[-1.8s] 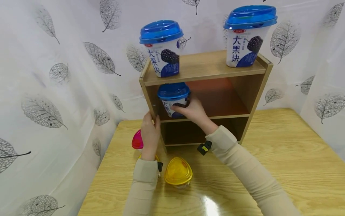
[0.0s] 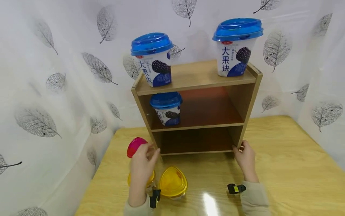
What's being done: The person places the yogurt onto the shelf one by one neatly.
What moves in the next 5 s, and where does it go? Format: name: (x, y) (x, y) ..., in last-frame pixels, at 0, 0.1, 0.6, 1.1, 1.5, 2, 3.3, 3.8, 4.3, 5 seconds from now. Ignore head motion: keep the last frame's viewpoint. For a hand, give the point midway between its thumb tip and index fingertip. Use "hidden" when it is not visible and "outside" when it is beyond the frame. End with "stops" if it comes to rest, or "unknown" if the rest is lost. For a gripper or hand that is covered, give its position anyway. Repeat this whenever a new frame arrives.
yellow-lidded yogurt cup: (173, 183) (173, 183) (175, 183) (175, 181) (178, 174) (178, 172) (178, 172) (179, 170) stops
left hand: (156, 147) (160, 154) (174, 175) (177, 178) (179, 172) (182, 169) (178, 167) (178, 164) (181, 165) (182, 165)

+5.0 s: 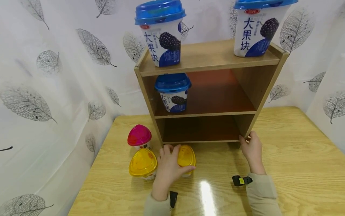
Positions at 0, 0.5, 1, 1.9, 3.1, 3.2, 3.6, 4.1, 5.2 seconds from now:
yellow-lidded yogurt cup: (184, 160) (185, 161) (186, 160) (192, 158) (192, 157) (192, 157) (192, 157) (197, 155) (221, 129)
left hand: (187, 156) (187, 159) (185, 157) (185, 154) (190, 163) (190, 163) (191, 162) (195, 158) (218, 137)

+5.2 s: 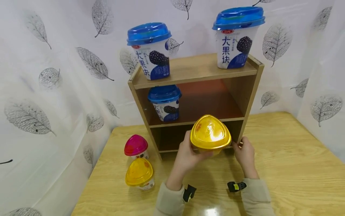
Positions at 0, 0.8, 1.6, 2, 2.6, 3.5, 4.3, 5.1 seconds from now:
yellow-lidded yogurt cup: (210, 134) (214, 106) (216, 101) (222, 99) (225, 98) (228, 98) stops
left hand: (207, 142) (211, 114) (214, 106) (218, 102) (223, 100) (225, 101) (206, 116) (185, 142)

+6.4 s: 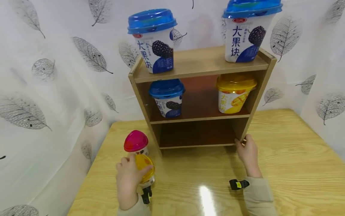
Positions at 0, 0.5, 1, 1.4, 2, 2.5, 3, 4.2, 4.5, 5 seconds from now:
yellow-lidded yogurt cup: (142, 170) (145, 167) (148, 166) (149, 166) (151, 164) (152, 164) (153, 163) (161, 162) (166, 162) (167, 162)
left hand: (142, 160) (146, 158) (147, 157) (146, 158) (148, 155) (153, 157) (153, 154) (158, 159) (160, 160) (157, 167)

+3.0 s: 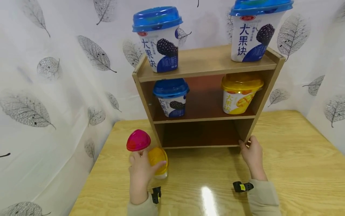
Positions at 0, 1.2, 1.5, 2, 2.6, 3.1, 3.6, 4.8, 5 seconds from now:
yellow-lidded yogurt cup: (156, 163) (164, 162) (169, 162) (170, 163) (170, 162) (170, 162) (170, 161) (172, 152) (172, 148)
left hand: (156, 154) (161, 159) (163, 160) (159, 167) (170, 169) (173, 169) (172, 163) (172, 160) (173, 155)

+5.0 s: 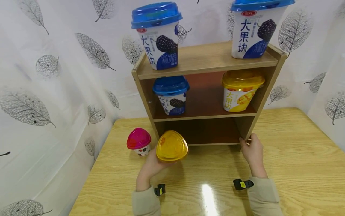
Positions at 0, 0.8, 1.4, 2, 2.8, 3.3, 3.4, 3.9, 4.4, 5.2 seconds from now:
yellow-lidded yogurt cup: (172, 146) (173, 137) (173, 135) (171, 135) (172, 134) (173, 131) stops
left hand: (173, 154) (169, 143) (171, 142) (170, 143) (174, 143) (177, 143) (177, 142) (176, 141) (172, 140) (170, 140)

